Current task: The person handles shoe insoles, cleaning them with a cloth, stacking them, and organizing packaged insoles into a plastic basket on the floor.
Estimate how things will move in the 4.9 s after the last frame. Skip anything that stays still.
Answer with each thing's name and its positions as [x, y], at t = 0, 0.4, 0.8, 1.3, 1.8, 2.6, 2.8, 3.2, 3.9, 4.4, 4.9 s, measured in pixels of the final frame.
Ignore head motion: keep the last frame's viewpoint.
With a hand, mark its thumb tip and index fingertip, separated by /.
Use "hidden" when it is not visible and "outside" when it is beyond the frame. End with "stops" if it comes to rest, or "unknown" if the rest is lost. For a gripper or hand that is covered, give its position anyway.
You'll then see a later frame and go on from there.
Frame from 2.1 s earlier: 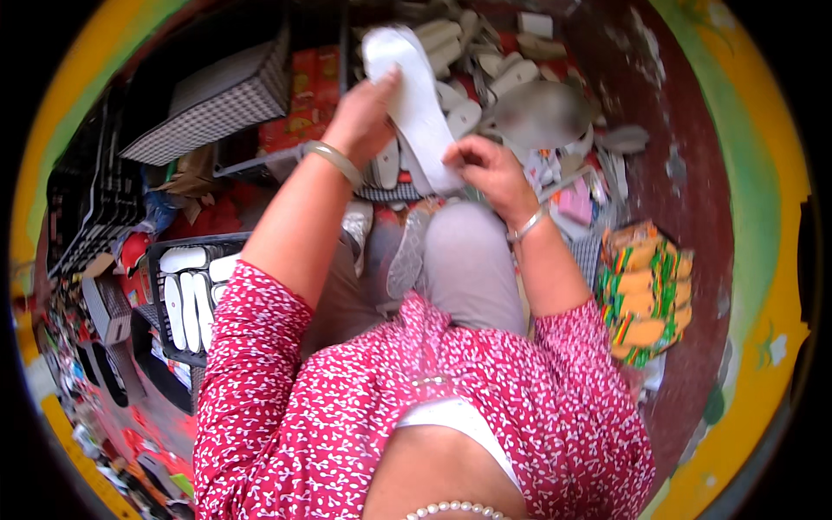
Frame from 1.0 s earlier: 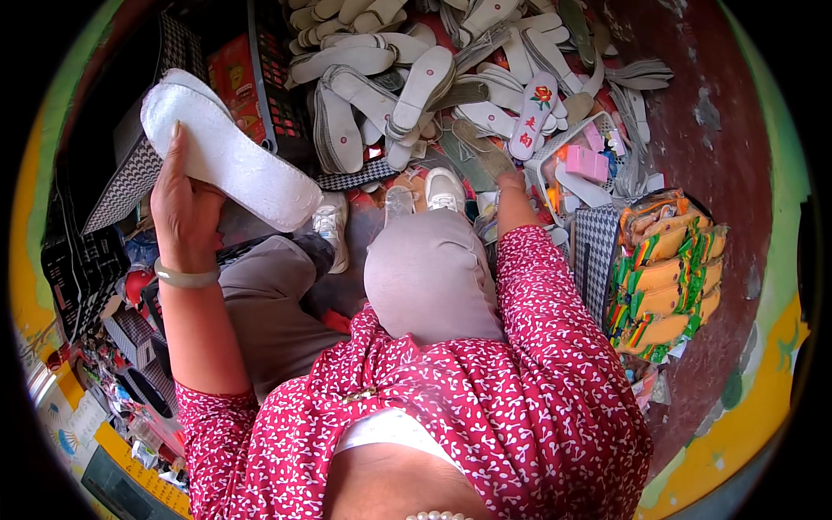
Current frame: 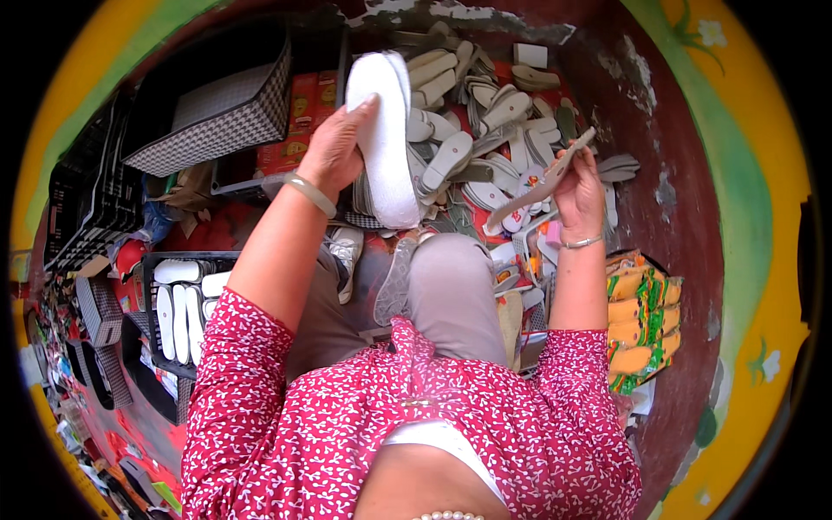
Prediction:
stack of white insoles: [385, 136] [363, 144] [386, 148] [321, 149] [314, 166] [345, 159] [352, 150] [361, 147] [327, 146] [279, 166] [289, 161]
cream insole with green back: [539, 186] [394, 141] [393, 151] [326, 157] [309, 169] [352, 157] [368, 144] hidden hidden hidden hidden
green and white stitched insole: [464, 224] [464, 224] [464, 224] [464, 224] [464, 224] [528, 185] [496, 147] [380, 123] [342, 149] [278, 165] [285, 164]
left hand: [372, 98]/[384, 96] [364, 89]/[390, 91] [372, 95]/[404, 100] [314, 99]/[328, 107] [310, 116]/[322, 119] [347, 110]/[363, 119] [361, 108]/[380, 112] [364, 105]/[388, 112] [322, 106]/[333, 112] [279, 121]/[297, 118] [286, 116]/[307, 113]
right hand: [576, 152]/[573, 140] [407, 87]/[399, 81] [385, 85]/[385, 84] [492, 214]/[492, 216] [477, 245]/[476, 253] [532, 205]/[534, 198] [504, 174]/[511, 155] [385, 171]/[382, 142] [462, 157]/[453, 155] [465, 241]/[462, 237] [458, 238]/[461, 239]

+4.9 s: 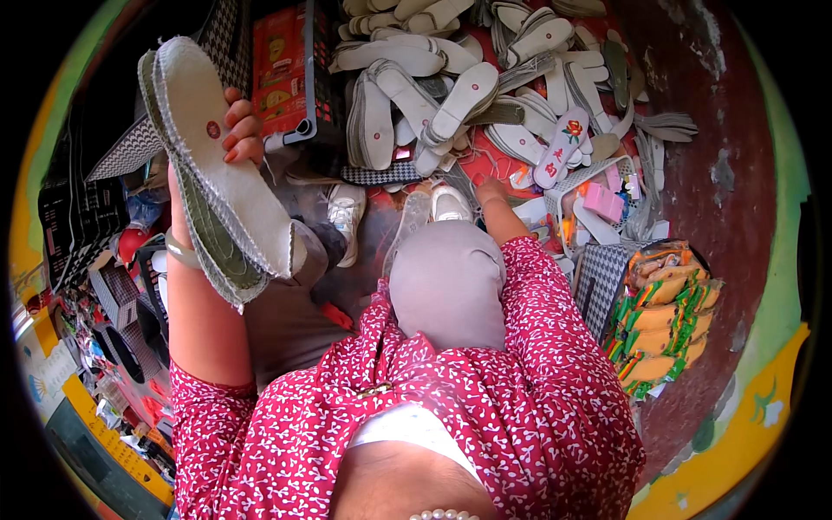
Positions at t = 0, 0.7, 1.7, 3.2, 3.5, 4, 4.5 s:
stack of white insoles: [216, 169] [329, 116] [392, 129] [317, 136] [309, 139] [298, 143] [300, 143]
gray-green and white insole: hidden [541, 198] [386, 135] [302, 146] [295, 148] [285, 152] [288, 151]
left hand: [198, 110]/[230, 93] [280, 62]/[314, 50] [362, 54]/[413, 50] [272, 82]/[289, 60] unknown
right hand: [482, 186]/[485, 186] [587, 214]/[583, 206] [397, 249]/[347, 216] [559, 221]/[557, 219] [492, 215]/[489, 209] [503, 206]/[498, 198] [526, 214]/[525, 206]

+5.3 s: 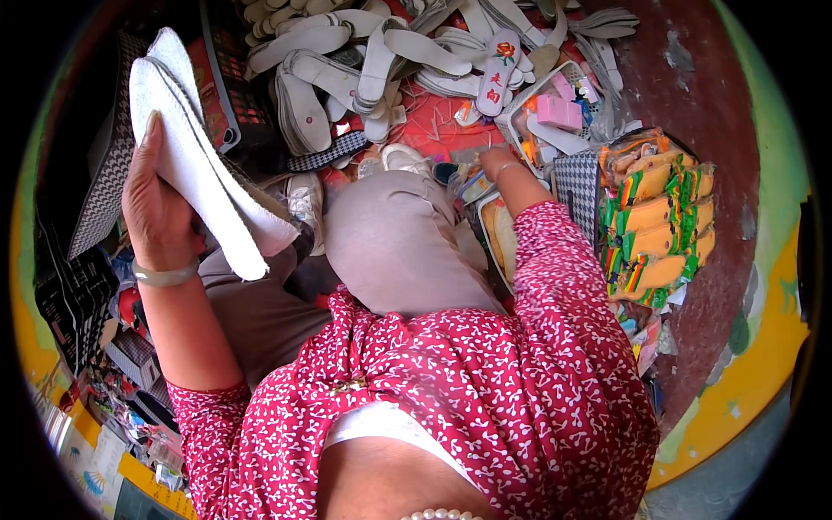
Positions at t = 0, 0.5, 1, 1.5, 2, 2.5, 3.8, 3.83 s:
colorful insole in clear packet: [473, 185] [488, 130] [478, 98] [454, 95] stops
dark teal insole: [445, 173] [445, 173] [445, 173] [462, 181] [522, 124] [474, 133] stops
white plastic basket with tan insoles: [498, 240] [498, 240] [498, 240] [498, 240] [498, 240] [498, 240] [511, 251] [513, 250]
right hand: [489, 163]/[487, 160] [499, 131]/[498, 134] [488, 120]/[482, 119] [469, 177]/[464, 167] [547, 127]/[543, 127] [525, 166]/[520, 154] [539, 203]/[542, 201] [545, 202]/[547, 201]

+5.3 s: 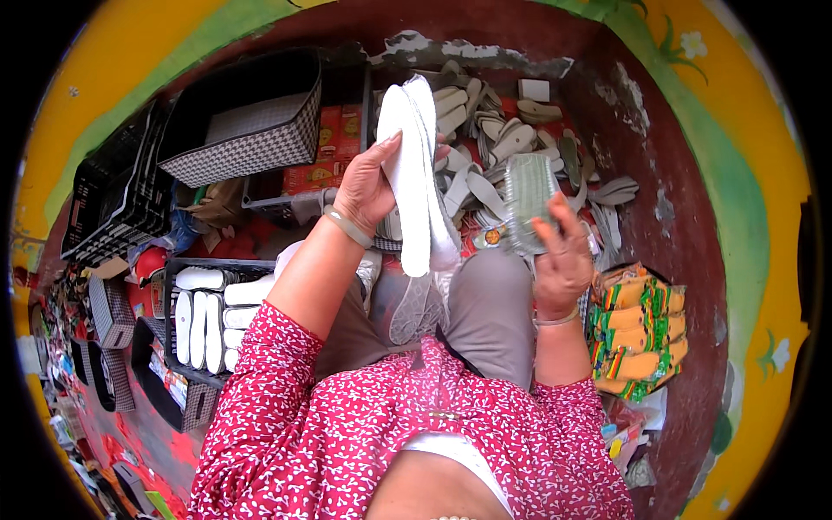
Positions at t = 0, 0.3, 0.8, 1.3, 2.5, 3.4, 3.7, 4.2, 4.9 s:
stack of white insoles: [419, 175] [383, 195] [400, 189] [418, 174] [417, 167] [411, 170] [417, 170] [427, 187] [430, 189]
gray-green and white insole: [408, 181] [373, 201] [391, 195] [410, 178] hidden hidden hidden hidden hidden
olive green striped insole: [530, 201] [432, 173] [440, 200] [493, 168] hidden hidden hidden hidden hidden
left hand: [401, 136]/[425, 125] [365, 151]/[394, 140] [384, 147]/[411, 136] [400, 133]/[422, 132] [391, 123]/[413, 125] [407, 135]/[409, 124] [428, 151]/[426, 129] [446, 185]/[446, 154] [446, 172]/[442, 141]
right hand: [544, 246]/[538, 226] [464, 264]/[449, 256] [453, 160]/[441, 163] [510, 133]/[505, 121] [459, 127]/[447, 122] [413, 167]/[426, 141] [446, 126]/[457, 115] [453, 138]/[455, 121] [463, 133]/[454, 118]

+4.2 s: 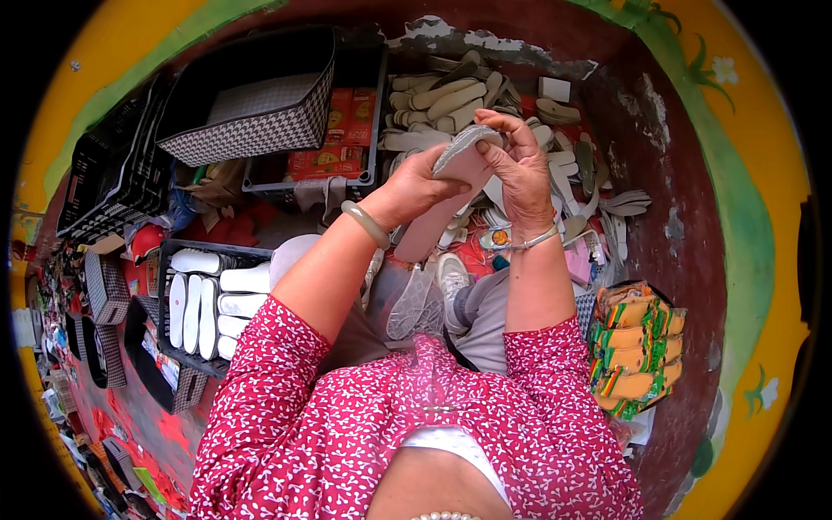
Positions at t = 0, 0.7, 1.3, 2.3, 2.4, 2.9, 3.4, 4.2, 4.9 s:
stack of white insoles: [449, 188] [451, 190] [475, 176] [409, 137] [404, 138] [399, 145] [395, 145] [477, 108] [452, 108]
left hand: [469, 188]/[470, 155] [469, 174]/[468, 140] [425, 178]/[427, 169] [363, 98]/[372, 81] [353, 98]/[363, 75] [366, 106]/[364, 78] [340, 104]/[336, 75] [332, 94]/[348, 91] [323, 118]/[363, 118]
right hand: [484, 141]/[487, 123] [494, 137]/[485, 118] [536, 156]/[530, 153] [469, 169]/[460, 158] [469, 169]/[456, 161] [463, 162]/[439, 164] [471, 164]/[442, 160] [531, 148]/[525, 141] [555, 151]/[566, 141]

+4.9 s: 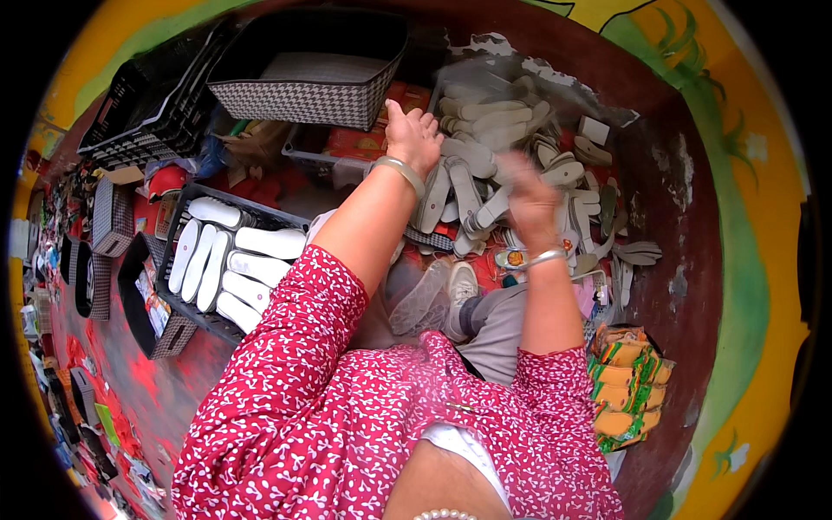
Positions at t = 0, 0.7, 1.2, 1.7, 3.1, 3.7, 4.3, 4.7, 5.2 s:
stack of white insoles: [501, 123] [490, 184] [471, 160] [446, 161] [478, 151] [488, 179] [496, 190] [482, 190] [513, 209]
left hand: [380, 103]/[414, 113] [499, 177]/[504, 161] [470, 125]/[473, 122] [389, 102]/[426, 104] [464, 116]/[458, 106] [498, 146]/[500, 131] [510, 183]/[507, 166] [506, 190]/[506, 177] [519, 224]/[512, 205]
right hand: [585, 183]/[597, 176] [547, 172]/[546, 154] [472, 177]/[481, 161] [551, 181]/[554, 174] [478, 171]/[471, 159] [523, 144]/[525, 133] [542, 152]/[542, 144] [540, 155]/[537, 146] [569, 158]/[556, 170]

